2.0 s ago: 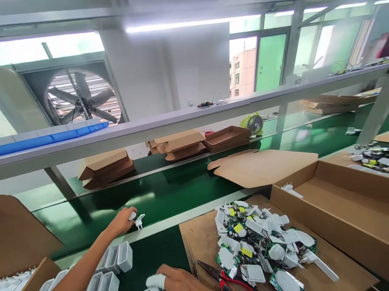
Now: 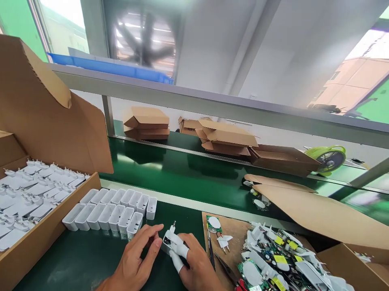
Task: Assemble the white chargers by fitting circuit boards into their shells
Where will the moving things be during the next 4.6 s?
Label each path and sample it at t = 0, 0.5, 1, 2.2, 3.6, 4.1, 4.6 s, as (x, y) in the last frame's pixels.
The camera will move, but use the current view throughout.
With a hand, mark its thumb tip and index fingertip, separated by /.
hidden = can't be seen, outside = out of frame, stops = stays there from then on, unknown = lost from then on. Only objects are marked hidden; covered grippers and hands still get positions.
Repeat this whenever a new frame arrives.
white charger with plug cap: (170, 241) (171, 240) (169, 251) (171, 243) (192, 221) stops
bunch of circuit boards with plug caps: (257, 196) (257, 196) (257, 196) (257, 196) (225, 198) (227, 204) hidden
left hand: (157, 240)/(164, 228) (159, 248)/(162, 230) (174, 269)/(166, 231) (174, 252)/(174, 245) (215, 204)/(214, 198) (218, 208)/(213, 201) unknown
right hand: (179, 253)/(165, 244) (182, 258)/(169, 245) (176, 245)/(171, 248) (181, 265)/(175, 249) (216, 237)/(211, 233) unknown

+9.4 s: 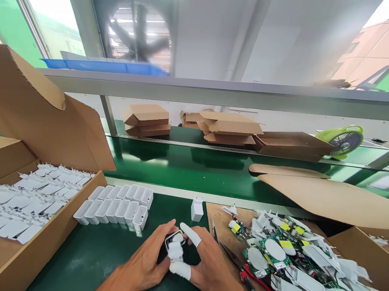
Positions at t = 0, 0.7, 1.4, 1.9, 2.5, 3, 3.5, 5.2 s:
white charger shell: (173, 245) (164, 235) (171, 232) (172, 229) (174, 227) (174, 234) (170, 231) (173, 232)
left hand: (170, 254)/(173, 221) (165, 234)/(161, 214) (166, 230)/(176, 229) unknown
right hand: (177, 252)/(177, 229) (178, 245)/(164, 237) (187, 257)/(173, 242) unknown

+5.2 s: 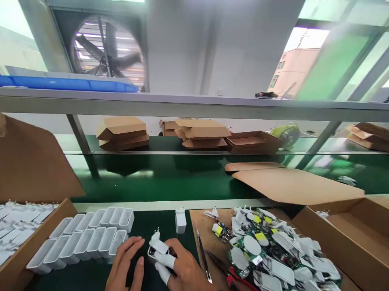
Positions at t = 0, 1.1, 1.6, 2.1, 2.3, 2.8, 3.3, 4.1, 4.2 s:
white charger shell: (156, 250) (159, 253) (161, 245) (163, 232) (172, 219) stops
white charger shell: (118, 244) (118, 244) (118, 244) (118, 244) (118, 244) (119, 248) (146, 266) (139, 258) (140, 257)
circuit board with white plug cap: hidden hidden hidden hidden hidden hidden (265, 242) (164, 253) (164, 248)
right hand: (161, 264)/(150, 255) (163, 246)/(154, 249) (160, 259)/(161, 244) (184, 243)/(181, 221) (186, 238)/(182, 213) (201, 240)/(192, 220) (268, 265)/(258, 247) (177, 263)/(161, 239) (175, 261)/(162, 237)

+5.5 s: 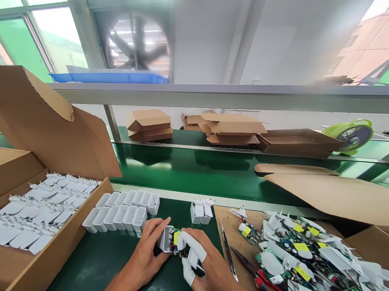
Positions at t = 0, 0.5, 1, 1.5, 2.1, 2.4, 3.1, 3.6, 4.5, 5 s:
white charger shell: (167, 239) (168, 242) (168, 243) (169, 244) (176, 246) (176, 246) (178, 239) (177, 239) (180, 242) (176, 239)
circuit board with white plug cap: (181, 242) (180, 243) (179, 242) (179, 243) (174, 246) (173, 245) hidden hidden hidden hidden
left hand: (166, 245)/(171, 219) (167, 245)/(173, 223) (168, 246)/(174, 225) (168, 246)/(174, 225) (171, 255)/(174, 225) (168, 255)/(169, 230) (181, 243)/(186, 237) (171, 233)/(173, 223) (171, 244)/(176, 223) (173, 246)/(171, 222)
right hand: (193, 260)/(179, 232) (195, 270)/(177, 231) (194, 266)/(176, 230) (196, 269)/(175, 233) (185, 256)/(177, 238) (186, 256)/(171, 247) (195, 265)/(178, 247) (187, 260)/(169, 244) (187, 254)/(172, 239) (188, 255)/(176, 239)

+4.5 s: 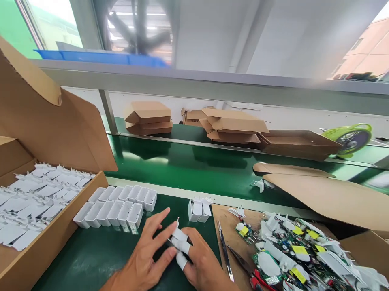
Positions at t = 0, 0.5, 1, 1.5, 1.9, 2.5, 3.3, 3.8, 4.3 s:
white charger shell: (177, 240) (173, 237) (178, 240) (179, 233) (175, 235) (175, 228) (189, 213) stops
white charger shell: (150, 200) (150, 200) (150, 200) (150, 200) (150, 200) (150, 200) (156, 204) (162, 221) (172, 245)
circuit board with white plug cap: (263, 185) (263, 185) (263, 185) (263, 185) (263, 185) (263, 185) (263, 185) (215, 178) (233, 179)
left hand: (168, 243)/(175, 222) (170, 244)/(169, 219) (170, 251)/(166, 222) (169, 250)/(179, 230) (171, 249)/(177, 236) (172, 235)/(177, 228) (161, 215)/(158, 219) unknown
right hand: (184, 253)/(169, 238) (185, 253)/(173, 238) (186, 234)/(175, 236) (182, 245)/(182, 231) (183, 251)/(175, 240) (186, 250)/(181, 243) (210, 242)/(203, 230) (211, 179)/(213, 174) (238, 179)/(235, 167)

